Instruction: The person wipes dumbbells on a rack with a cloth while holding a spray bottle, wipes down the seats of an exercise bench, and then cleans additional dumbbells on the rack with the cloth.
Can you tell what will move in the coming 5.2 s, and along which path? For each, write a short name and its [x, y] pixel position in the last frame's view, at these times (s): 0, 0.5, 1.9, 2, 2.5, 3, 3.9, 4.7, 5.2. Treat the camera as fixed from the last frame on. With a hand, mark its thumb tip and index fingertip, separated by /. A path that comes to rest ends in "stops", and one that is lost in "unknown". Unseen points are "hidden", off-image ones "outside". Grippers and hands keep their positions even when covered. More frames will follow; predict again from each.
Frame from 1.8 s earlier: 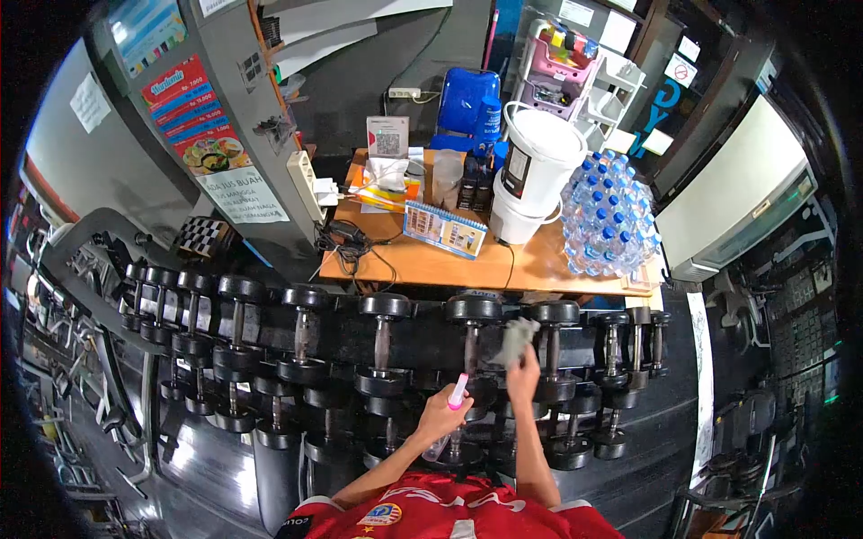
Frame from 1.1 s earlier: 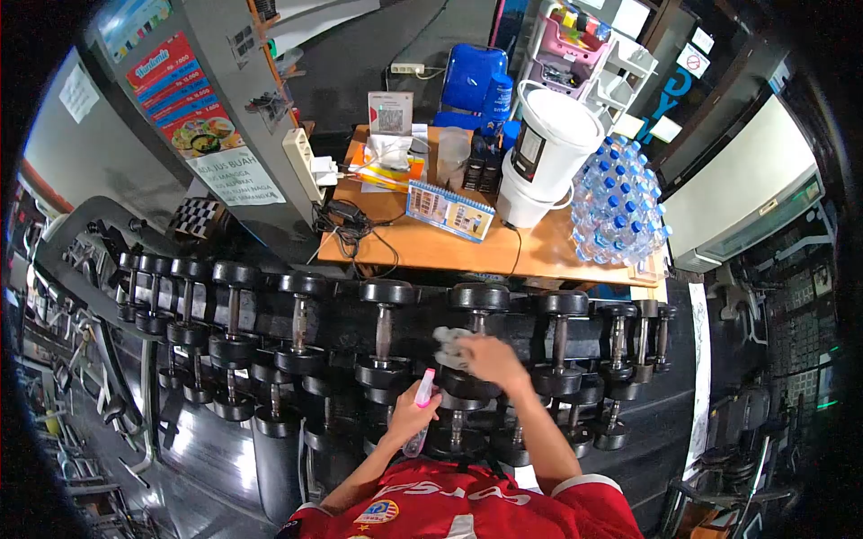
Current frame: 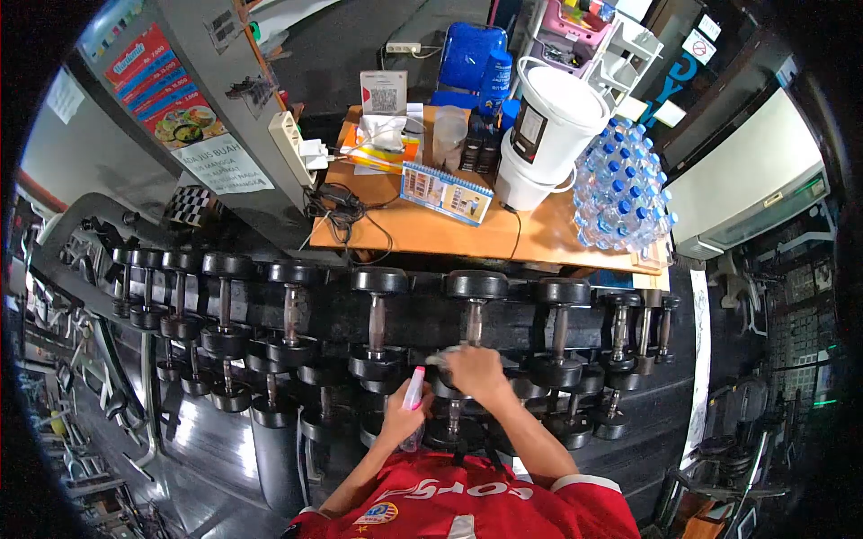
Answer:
pink and white spray bottle: [413, 403] [402, 407] [403, 446] [403, 448] [401, 453] [385, 450] [391, 448] [397, 444] [409, 445]
grey cleaning cloth: [445, 360] [456, 352] [501, 361] [506, 365] [433, 359] [484, 378] [475, 403] [463, 393] [485, 397]
left hand: [432, 396]/[428, 389] [421, 396]/[416, 388] [421, 438]/[416, 428] [421, 441]/[416, 431] [418, 444]/[413, 434] [404, 441]/[398, 432] [409, 442]/[404, 432] [417, 439]/[413, 428] [428, 442]/[424, 432]
right hand: [454, 362]/[454, 361] [477, 368]/[467, 354] [507, 377]/[510, 367] [502, 383]/[504, 372] [431, 396]/[427, 390] [499, 396]/[498, 384] [484, 403]/[476, 394] [464, 387]/[457, 379] [492, 396]/[484, 387]

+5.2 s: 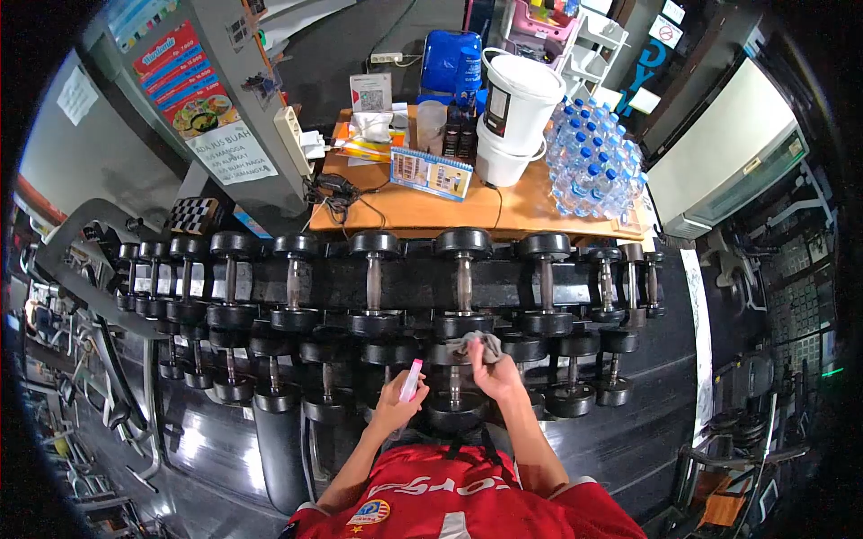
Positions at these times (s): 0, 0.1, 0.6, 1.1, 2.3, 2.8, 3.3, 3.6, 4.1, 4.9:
pink and white spray bottle: [409, 392] [411, 393] [417, 397] [446, 393] [432, 425] [427, 417] [418, 412] [415, 416] [408, 422] [413, 437]
grey cleaning cloth: [480, 346] [497, 351] [499, 359] [528, 382] [487, 354] [484, 358] hidden hidden hidden [471, 374]
left hand: [427, 388]/[423, 378] [429, 390]/[426, 380] [440, 394]/[434, 385] [461, 379]/[458, 380] [442, 414]/[438, 410] [439, 408]/[436, 406] [430, 404]/[427, 400] [426, 408]/[422, 404] [420, 414]/[417, 412] [426, 430]/[423, 425]
right hand: [487, 345]/[478, 335] [505, 350]/[495, 342] [509, 362]/[502, 346] [545, 384]/[532, 376] [484, 363]/[483, 353] [476, 361]/[478, 348] [490, 349]/[498, 336] [485, 342]/[488, 330] [437, 338]/[431, 333] [472, 363]/[468, 363]

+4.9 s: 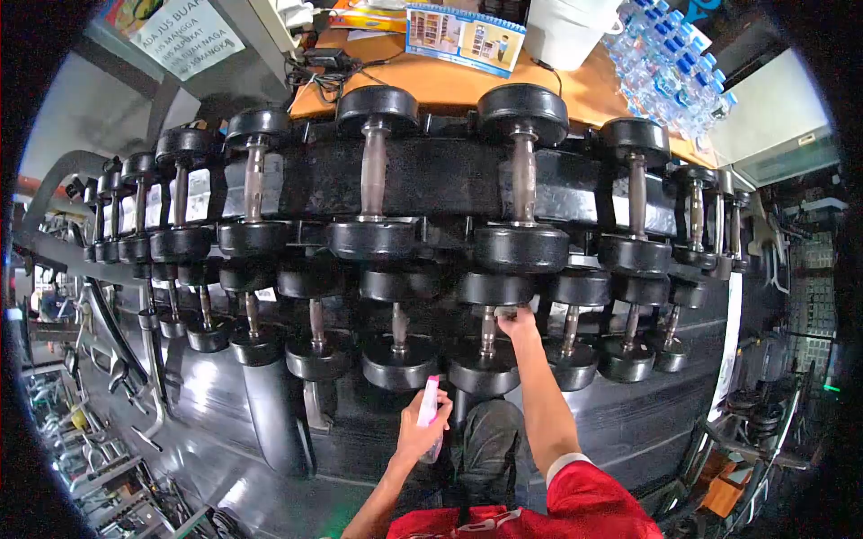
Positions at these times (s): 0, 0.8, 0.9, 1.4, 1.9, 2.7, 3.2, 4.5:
pink and white spray bottle: [430, 414] [417, 411] [418, 409] [458, 394] [469, 395] [450, 411] [450, 418] [459, 440]
grey cleaning cloth: [507, 314] [453, 306] [455, 310] [553, 325] [488, 318] [442, 340] [503, 356] [488, 353]
left hand: [449, 404]/[444, 396] [437, 403]/[432, 394] [439, 401]/[435, 392] [476, 384]/[471, 381] [487, 388]/[482, 383] [464, 402]/[460, 396] [465, 407]/[461, 404] [473, 428]/[468, 423]
right hand: [510, 300]/[505, 299] [476, 296]/[468, 291] [474, 302]/[463, 296] [570, 329]/[560, 317] [500, 336]/[496, 318] [448, 347]/[449, 340] [514, 354]/[512, 353] [505, 365]/[497, 361]

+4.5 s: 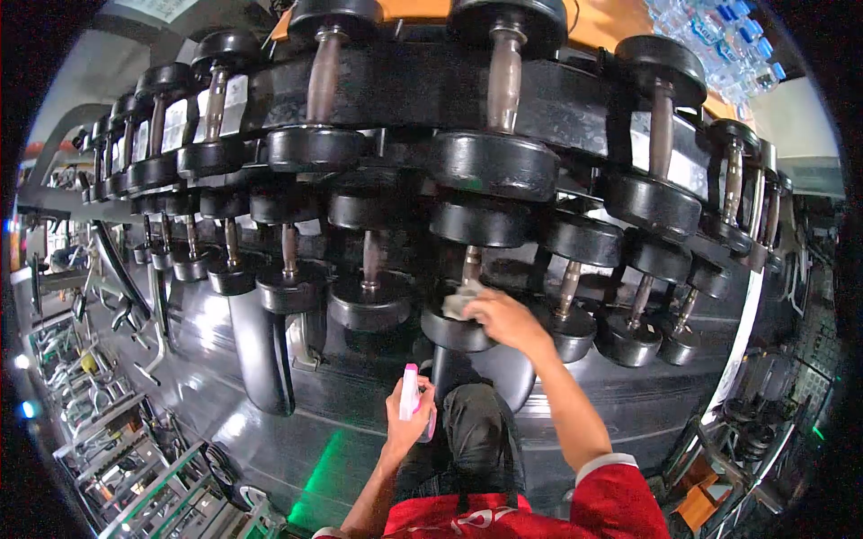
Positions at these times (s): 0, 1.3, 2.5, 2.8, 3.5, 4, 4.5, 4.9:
pink and white spray bottle: [413, 399] [393, 416] [392, 424] [379, 419] [413, 410] [413, 468] [355, 530] [331, 524]
grey cleaning cloth: [462, 302] [513, 324] [510, 320] [469, 326] [516, 333] [480, 424] [436, 512] [444, 509]
left hand: [431, 388]/[426, 381] [409, 409]/[404, 400] [408, 417]/[405, 411] [397, 415]/[394, 406] [431, 410]/[430, 401] [432, 469]/[433, 463] [374, 533]/[374, 528] [351, 526]/[350, 520]
right hand: [481, 319]/[472, 313] [501, 341]/[504, 324] [500, 338]/[508, 323] [470, 351]/[460, 339] [498, 352]/[505, 339] [482, 435]/[489, 421] [445, 520]/[454, 507] [453, 520]/[468, 504]

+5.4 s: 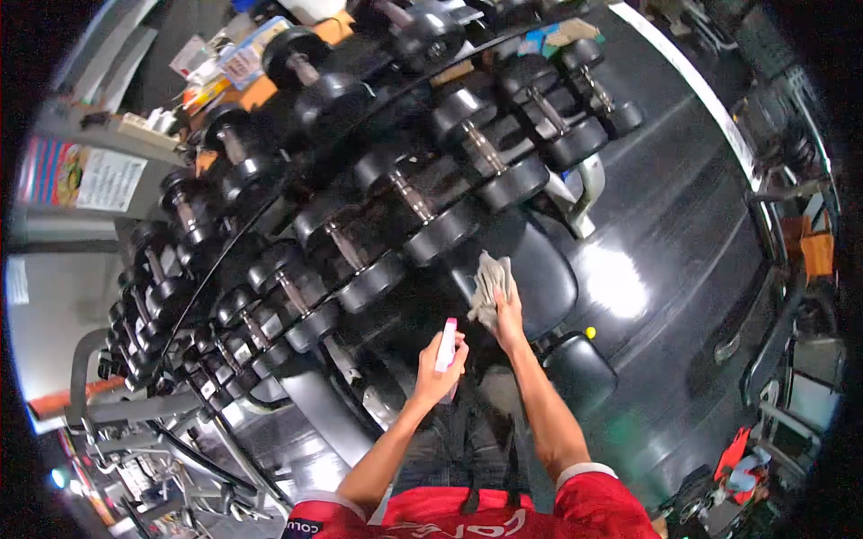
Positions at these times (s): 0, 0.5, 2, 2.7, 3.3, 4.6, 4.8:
pink and white spray bottle: [446, 354] [442, 347] [423, 350] [410, 362] [443, 431] [541, 529] [558, 504]
grey cleaning cloth: [491, 290] [479, 242] [448, 276] [474, 257] [571, 337] [654, 488] [669, 469]
left hand: [466, 348]/[461, 340] [461, 338]/[458, 332] [437, 343]/[433, 338] [427, 353]/[421, 345] [464, 424]/[452, 402] [554, 517]/[548, 512] [572, 486]/[567, 483]
right hand: [497, 285]/[501, 270] [481, 232]/[481, 223] [458, 259]/[450, 252] [493, 248]/[479, 244] [596, 337]/[584, 311] [669, 492]/[666, 472] [675, 476]/[677, 457]

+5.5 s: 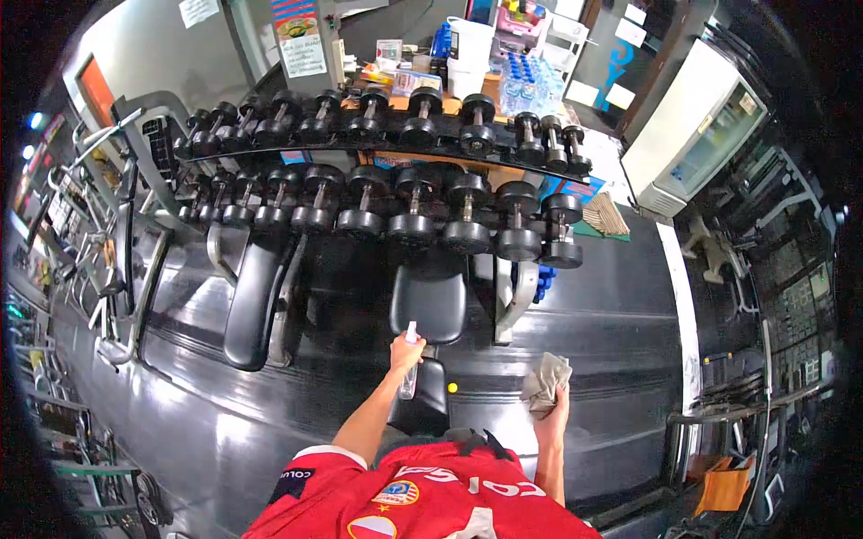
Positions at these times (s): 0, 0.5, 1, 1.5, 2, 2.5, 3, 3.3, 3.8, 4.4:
pink and white spray bottle: [409, 358] [408, 377] [394, 434] [386, 477] [384, 490] [379, 484] [399, 429] [421, 383] [416, 353] [378, 360]
grey cleaning cloth: [545, 383] [516, 381] [514, 397] [486, 469] [484, 495] [480, 481] [487, 421] [502, 368] [472, 283] [421, 255]
left hand: [423, 339]/[419, 342] [424, 358]/[420, 359] [408, 421]/[406, 418] [402, 468]/[399, 468] [399, 481]/[396, 482] [396, 475]/[393, 472] [415, 418]/[412, 414] [434, 374]/[431, 370] [427, 349]/[424, 346] [388, 358]/[387, 355]
right hand: [560, 386]/[555, 371] [531, 380]/[523, 370] [529, 398]/[523, 386] [500, 470]/[496, 456] [497, 495]/[495, 480] [493, 482]/[492, 467] [502, 423]/[494, 411] [511, 365]/[505, 357] [478, 277]/[480, 275] [421, 259]/[419, 249]

